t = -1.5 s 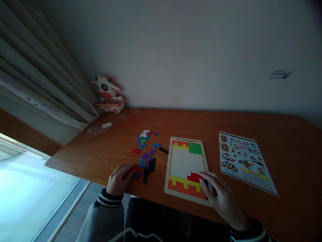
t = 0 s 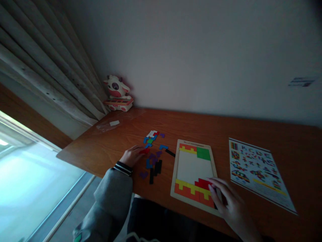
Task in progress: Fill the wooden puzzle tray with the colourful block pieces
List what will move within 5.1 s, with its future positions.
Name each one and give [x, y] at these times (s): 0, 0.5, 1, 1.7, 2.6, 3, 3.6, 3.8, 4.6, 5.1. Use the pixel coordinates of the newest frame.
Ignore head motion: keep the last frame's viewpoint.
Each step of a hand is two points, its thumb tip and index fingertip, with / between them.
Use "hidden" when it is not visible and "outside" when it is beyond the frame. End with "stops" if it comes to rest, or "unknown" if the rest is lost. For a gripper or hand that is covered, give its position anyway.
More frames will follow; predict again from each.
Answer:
red zigzag block: hidden hidden hidden hidden hidden hidden [196, 171] [196, 176] [191, 178] [193, 181]
red zigzag block: [144, 151] [146, 152] [149, 151] [153, 150] [160, 153] [166, 155] [184, 164] [180, 166] stops
left hand: [143, 153]/[146, 150] [149, 152]/[148, 151] [146, 153]/[149, 152] [151, 152]/[152, 151] [156, 153]/[159, 152] [167, 156]/[165, 153] [186, 168]/[184, 162] [180, 170]/[180, 163] [181, 172]/[182, 170] [181, 172]/[182, 167]
right hand: [212, 191]/[208, 181] [212, 191]/[208, 182] [212, 191]/[208, 183] [212, 191]/[208, 185] [212, 191]/[208, 185] [210, 189]/[206, 183] [201, 178]/[199, 174] [201, 182]/[195, 174] [193, 187]/[193, 170] [196, 188]/[193, 177]

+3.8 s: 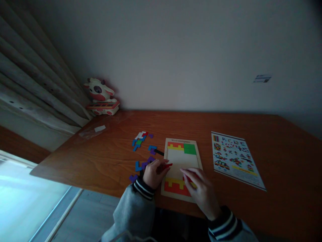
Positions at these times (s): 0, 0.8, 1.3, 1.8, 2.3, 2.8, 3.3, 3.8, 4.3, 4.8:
red zigzag block: [169, 165] [170, 168] [170, 167] [175, 170] [177, 175] stops
left hand: [168, 168]/[168, 162] [169, 170]/[170, 168] [170, 170]/[170, 165] [176, 178]/[175, 169] [176, 181]/[177, 178] [160, 170]/[163, 165] [142, 164]/[143, 159] [146, 158]/[146, 150] [151, 141]/[151, 136] [150, 141]/[150, 138]
right hand: [187, 177]/[181, 170] [180, 183]/[180, 166] [184, 183]/[180, 173] [187, 182]/[182, 172] [186, 181]/[180, 173] [185, 182]/[180, 174] [185, 183]/[180, 175] [185, 183]/[181, 176] [187, 182]/[183, 174] [194, 179]/[193, 170]

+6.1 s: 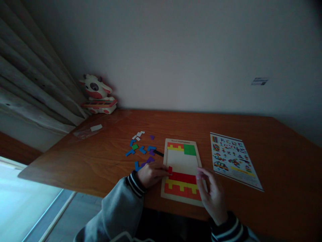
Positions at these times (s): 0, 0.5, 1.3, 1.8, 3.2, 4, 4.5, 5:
small white puzzle blocks: [138, 136] [138, 136] [138, 136] [138, 136] [138, 136] [138, 136] [144, 136] [144, 140]
left hand: [165, 175]/[170, 176] [162, 180]/[170, 178] [176, 199]/[180, 186] [178, 201]/[181, 189] [136, 183]/[138, 178] [143, 141]/[142, 135] [144, 140]/[147, 137] [143, 143]/[143, 140]
right hand: [199, 178]/[198, 170] [198, 177]/[196, 170] [193, 199]/[190, 182] [193, 197]/[189, 186] unknown

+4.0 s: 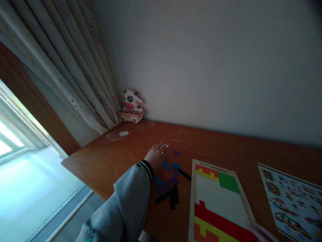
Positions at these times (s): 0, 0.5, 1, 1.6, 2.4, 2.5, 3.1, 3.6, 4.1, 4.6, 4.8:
small white puzzle blocks: [166, 146] [169, 149] [169, 153] stops
left hand: [167, 154]/[166, 147] [168, 154]/[171, 151] [167, 156]/[167, 153] [164, 155]/[167, 154] [165, 153]/[167, 153] [165, 154]/[167, 153] [169, 150]/[169, 149] stops

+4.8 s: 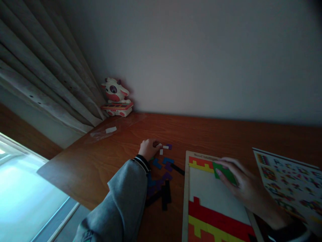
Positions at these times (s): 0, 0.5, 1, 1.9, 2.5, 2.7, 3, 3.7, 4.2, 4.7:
left hand: [161, 146]/[159, 144] [159, 146]/[158, 145] [162, 151]/[160, 152] [159, 146]/[158, 145] [160, 147]/[159, 146] [161, 150]/[161, 147] [161, 148]/[162, 147] [164, 150]/[167, 147] [158, 152]/[161, 149] [158, 153]/[161, 152]

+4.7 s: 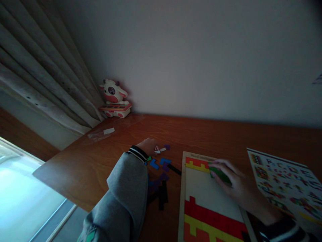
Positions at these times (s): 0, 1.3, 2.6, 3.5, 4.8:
small white puzzle blocks: [158, 151] [164, 148] [216, 169] [208, 170] [158, 149]
left hand: [156, 154]/[158, 153] [163, 149]/[163, 148] [216, 174]/[215, 170] [210, 177]/[209, 173] [155, 150]/[155, 149]
right hand: [213, 175]/[209, 166] [229, 164]/[226, 158] [214, 178]/[212, 160] [211, 184]/[212, 161] [220, 174]/[216, 159]

